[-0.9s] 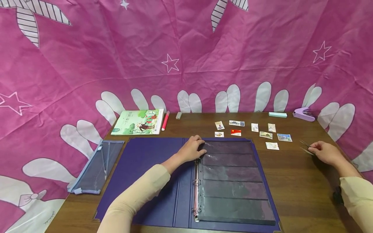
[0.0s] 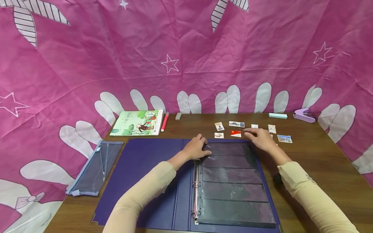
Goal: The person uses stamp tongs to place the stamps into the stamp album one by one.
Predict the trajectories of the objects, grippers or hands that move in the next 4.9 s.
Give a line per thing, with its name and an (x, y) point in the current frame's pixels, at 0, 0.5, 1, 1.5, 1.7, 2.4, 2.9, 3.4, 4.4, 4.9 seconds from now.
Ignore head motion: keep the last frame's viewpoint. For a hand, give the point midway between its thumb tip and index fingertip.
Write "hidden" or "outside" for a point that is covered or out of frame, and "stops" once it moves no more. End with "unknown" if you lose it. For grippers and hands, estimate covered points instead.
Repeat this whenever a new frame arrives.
metal stamp tongs: (241, 131) (227, 133) (226, 136) (225, 135) (226, 136) (227, 134) (224, 139) (223, 141) (219, 145) (218, 147)
small white stamp with brown picture: (219, 135) (219, 135) (219, 135) (219, 135) (218, 136) (218, 134) (216, 139) (215, 142) (212, 149) (210, 150)
right hand: (245, 132) (229, 133) (226, 136) (225, 136) (226, 136) (228, 135) (225, 139) (224, 141) (219, 145) (218, 146)

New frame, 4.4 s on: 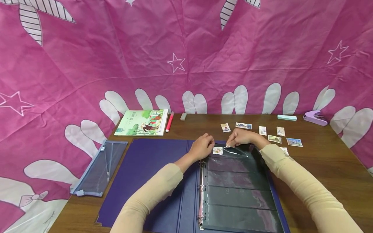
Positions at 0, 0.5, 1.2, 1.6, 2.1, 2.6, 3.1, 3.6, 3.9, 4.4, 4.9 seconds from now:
metal stamp tongs: (225, 148) (224, 149) (229, 136) (237, 122) (233, 123) (230, 127) (232, 126) (235, 128) (234, 137) (236, 144) (236, 146)
upright cream stamp with purple figure: (226, 127) (226, 127) (226, 127) (226, 127) (226, 127) (226, 129) (226, 128) (227, 132) (227, 141) (230, 149) (229, 151)
right hand: (226, 147) (225, 149) (229, 136) (237, 124) (233, 124) (231, 126) (233, 124) (236, 130) (235, 137) (238, 144) (238, 145)

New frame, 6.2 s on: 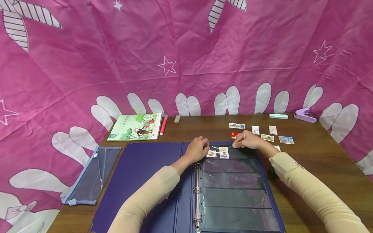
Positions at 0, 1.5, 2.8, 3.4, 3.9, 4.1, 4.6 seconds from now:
metal stamp tongs: (231, 147) (243, 136) (242, 139) (243, 143) (243, 145) (242, 145) (244, 149)
red flag stamp: (234, 135) (234, 135) (234, 141) (236, 148) (237, 150) (236, 150) (239, 154)
right hand: (232, 146) (243, 138) (244, 140) (245, 144) (246, 142) (244, 144) (247, 147)

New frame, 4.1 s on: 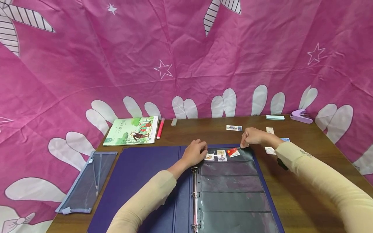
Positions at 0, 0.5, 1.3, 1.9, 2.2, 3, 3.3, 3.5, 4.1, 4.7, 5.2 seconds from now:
metal stamp tongs: (240, 148) (241, 152) (244, 153) (245, 153) (245, 153) (246, 146) (251, 137) (250, 133) (246, 130) stops
red flag stamp: (233, 152) (237, 155) (241, 158) (242, 158) (241, 159) (237, 161) stops
right hand: (242, 146) (244, 149) (246, 152) (246, 153) (246, 153) (247, 145) (253, 138) (252, 134) (247, 128) (245, 130) (244, 128)

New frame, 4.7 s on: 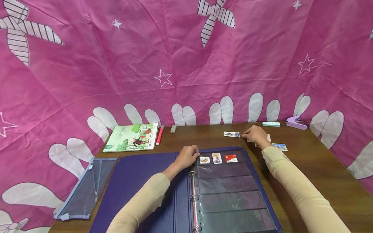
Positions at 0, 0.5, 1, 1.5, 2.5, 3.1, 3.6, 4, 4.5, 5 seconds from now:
metal stamp tongs: (241, 135) (240, 134) (231, 134) (228, 148) (227, 155) (226, 157) (223, 161) (221, 163) stops
wide stamp with building picture: (232, 134) (230, 133) (221, 135) (217, 151) (215, 158) (214, 160) (213, 165) (210, 168) stops
left hand: (198, 155) (198, 155) (199, 158) (203, 167) (204, 168) (205, 168) (206, 163) stops
right hand: (242, 135) (241, 133) (233, 135) (229, 149) (228, 156) (226, 158) (225, 161) (222, 162) (221, 163) (219, 162)

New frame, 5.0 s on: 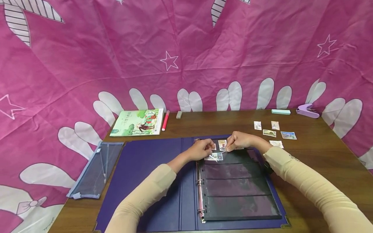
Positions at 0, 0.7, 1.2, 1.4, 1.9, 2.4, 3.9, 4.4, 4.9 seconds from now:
metal stamp tongs: (224, 152) (228, 153) (227, 154) (227, 155) (227, 155) (228, 151) (263, 125) (250, 121) (239, 141)
small pale upright stamp: (258, 126) (258, 126) (258, 126) (258, 126) (258, 126) (258, 126) (256, 126) (243, 125) (233, 147)
right hand: (225, 151) (229, 151) (228, 153) (227, 154) (226, 154) (229, 149) (264, 125) (253, 122) (240, 141)

